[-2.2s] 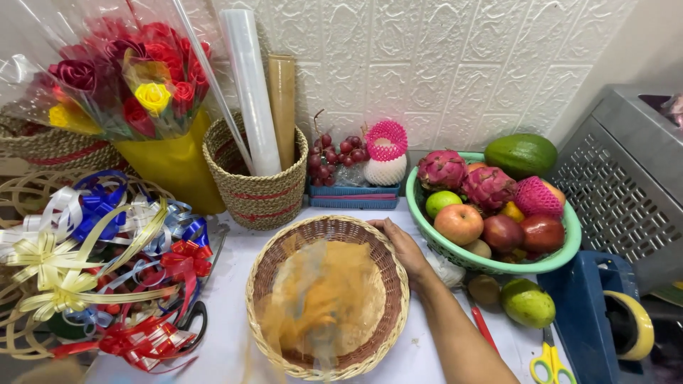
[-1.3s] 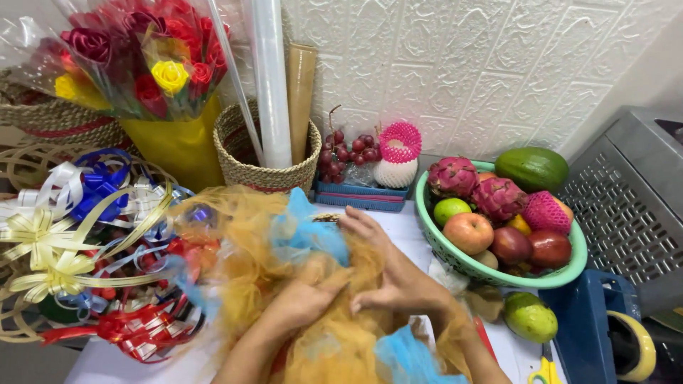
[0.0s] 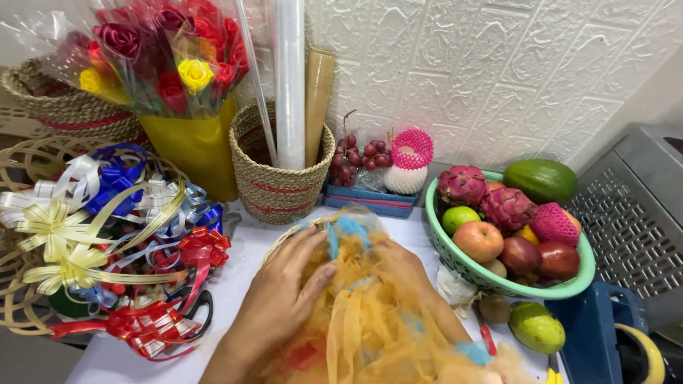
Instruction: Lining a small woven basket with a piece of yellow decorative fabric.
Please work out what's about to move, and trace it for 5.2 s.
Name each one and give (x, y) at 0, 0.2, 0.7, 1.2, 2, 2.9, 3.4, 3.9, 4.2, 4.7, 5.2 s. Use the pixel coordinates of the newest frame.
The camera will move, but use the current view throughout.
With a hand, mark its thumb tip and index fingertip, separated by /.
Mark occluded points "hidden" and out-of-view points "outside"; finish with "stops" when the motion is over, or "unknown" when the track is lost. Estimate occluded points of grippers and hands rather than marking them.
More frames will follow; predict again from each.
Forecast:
bundle of yellow tulle fabric with blue scraps: (361, 309) (367, 310) (345, 309) (327, 309) (323, 315) (338, 290) (340, 289) (339, 291) (340, 290) (331, 296) (332, 296)
left hand: (337, 276)/(333, 238) (353, 325)/(356, 255) (334, 273)/(332, 250) (320, 296)/(324, 252) outside/(281, 343) (324, 268)/(317, 257) (317, 273)/(318, 262) (311, 274)/(313, 268) (309, 271)/(310, 274) (308, 267)/(311, 253) (307, 272)/(304, 236)
right hand: (369, 263)/(360, 250) (362, 260)/(355, 245) (428, 325)/(384, 255) (363, 312)/(332, 248) (361, 295)/(355, 270) (379, 296)/(365, 257) (312, 332)/(304, 305) (302, 320)/(296, 309) (310, 319)/(316, 321) (363, 308)/(335, 261) (389, 287)/(384, 257)

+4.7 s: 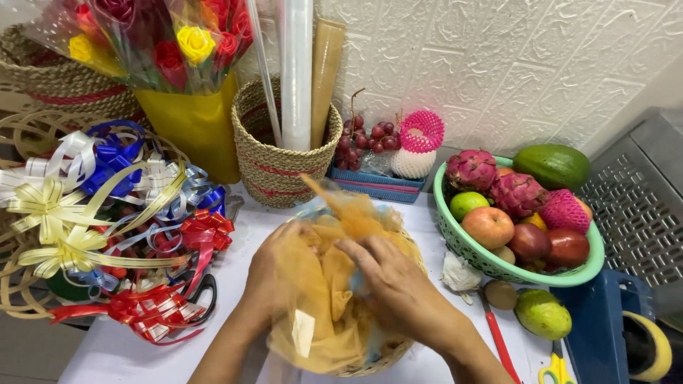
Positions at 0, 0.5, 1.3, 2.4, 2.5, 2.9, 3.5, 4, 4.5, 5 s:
bundle of yellow tulle fabric with blue scraps: (336, 283) (337, 283) (341, 276) (351, 274) (353, 274) (351, 276) (350, 281) stops
left hand: (312, 253)/(316, 239) (312, 259)/(309, 221) (337, 263)/(316, 202) (301, 234)/(284, 210) (305, 238)/(285, 219) (301, 233)/(319, 225) (300, 235)/(303, 222) (299, 251)/(296, 210) (319, 239)/(310, 222) (307, 243)/(301, 222)
right hand: (369, 295)/(340, 247) (395, 274)/(390, 244) (386, 267)/(384, 246) (424, 259)/(394, 262) (421, 244)/(399, 265) (385, 299)/(389, 209) (387, 258)/(387, 244) (343, 280)/(345, 228) (343, 275)/(340, 245) (347, 253)/(359, 227)

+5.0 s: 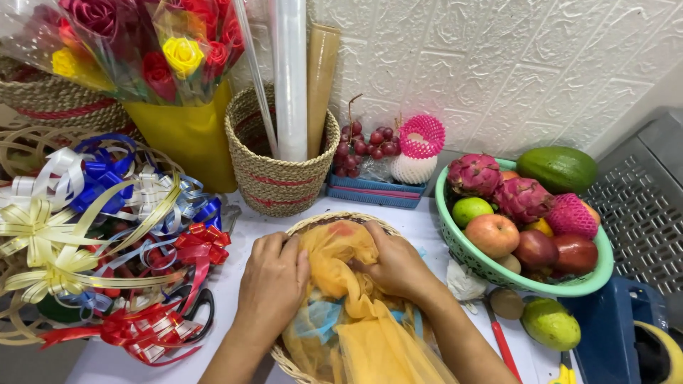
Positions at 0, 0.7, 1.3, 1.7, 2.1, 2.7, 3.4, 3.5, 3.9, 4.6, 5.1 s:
bundle of yellow tulle fabric with blue scraps: (348, 299) (343, 297) (348, 287) (358, 288) (359, 283) (348, 289) (348, 291) (347, 290) (341, 287) (352, 280) (348, 278)
left hand: (306, 255)/(299, 233) (304, 301)/(313, 251) (293, 336)/(302, 264) (301, 282)/(303, 250) (302, 275)/(307, 249) (294, 288)/(290, 266) (301, 294)/(312, 255) (296, 292)/(308, 275) (303, 285)/(310, 283) (352, 363)/(369, 312) (329, 343)/(331, 326)
right hand: (347, 264)/(359, 237) (348, 287)/(350, 239) (342, 320)/(338, 317) (330, 354)/(308, 341) (355, 337)/(328, 291) (362, 298)/(367, 219) (383, 276)/(376, 212) (387, 274)/(371, 211) (363, 325)/(353, 283) (379, 233)/(385, 237) (379, 228)/(387, 231)

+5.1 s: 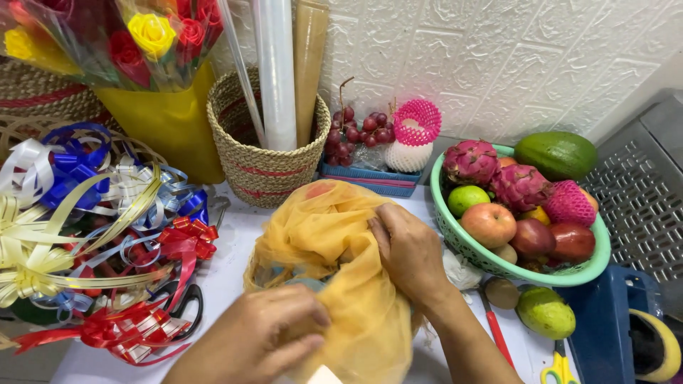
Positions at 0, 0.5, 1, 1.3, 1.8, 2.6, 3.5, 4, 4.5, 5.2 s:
bundle of yellow tulle fabric with blue scraps: (339, 275) (340, 276) (334, 274) (334, 263) (332, 264) (346, 257) (344, 280) (349, 285) (352, 276) (352, 269)
left hand: (319, 345)/(321, 328) (314, 304)/(322, 297) (299, 356)/(323, 283) (286, 314)/(318, 266) (287, 311)/(269, 294) (299, 284)/(299, 250) (300, 283)/(277, 236) (304, 282)/(292, 256) (322, 286)/(311, 230) (345, 292)/(308, 229)
right hand: (373, 222)/(381, 225) (347, 316)/(334, 254) (360, 355)/(318, 258) (346, 309)/(320, 249) (347, 319)/(319, 250) (338, 318)/(337, 255) (314, 262)/(301, 223) (299, 236)/(287, 225) (351, 187)/(338, 181) (373, 288)/(378, 250)

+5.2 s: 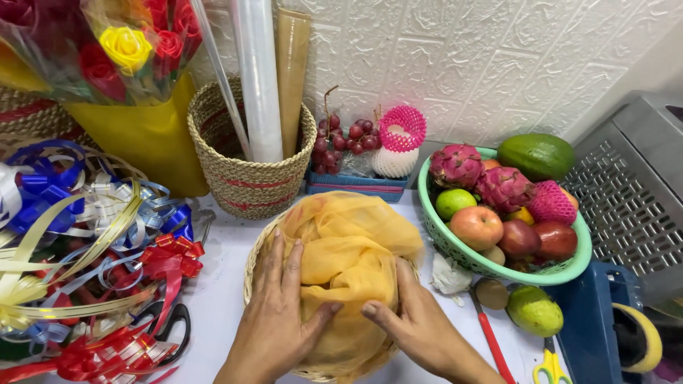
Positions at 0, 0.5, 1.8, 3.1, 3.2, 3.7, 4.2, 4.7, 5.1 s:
bundle of yellow tulle fabric with blue scraps: (344, 277) (343, 276) (340, 273) (341, 259) (341, 258) (341, 258) (342, 252) stops
left hand: (338, 301)/(297, 238) (345, 315)/(301, 242) (316, 339)/(297, 244) (293, 280)/(300, 279) (299, 292)/(302, 280) (295, 292)/(294, 293) (294, 295)/(297, 280) (303, 327)/(308, 280) (302, 325)/(310, 276)
right hand: (366, 297)/(369, 256) (392, 300)/(387, 271) (375, 341)/(369, 264) (329, 286)/(338, 288) (340, 272)/(354, 289) (352, 274)/(338, 267) (339, 337)/(328, 340) (323, 336)/(306, 322) (316, 333)/(310, 322)

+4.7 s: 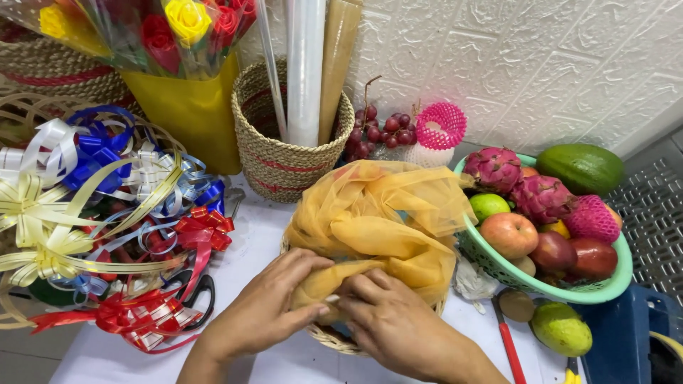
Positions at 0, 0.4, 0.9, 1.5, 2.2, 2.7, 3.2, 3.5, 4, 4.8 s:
bundle of yellow tulle fabric with blue scraps: (371, 245) (373, 242) (372, 240) (373, 242) (375, 253) (373, 257) (374, 257) (364, 260) (362, 272) (363, 280)
left hand: (326, 314)/(334, 269) (324, 312)/(336, 265) (313, 313)/(327, 268) (317, 312)/(326, 269) (305, 298)/(320, 274) (335, 289)/(327, 253) (332, 289)/(317, 260) (334, 286)/(321, 255) (344, 287)/(323, 231) (334, 276)/(315, 216)
right hand: (345, 326)/(330, 310) (339, 322)/(334, 310) (334, 339)/(313, 328) (356, 371)/(319, 322) (405, 240)/(403, 235) (397, 285)/(360, 278) (438, 241)/(443, 216) (405, 242)/(406, 202) (405, 250)/(393, 217) (395, 260)/(383, 221)

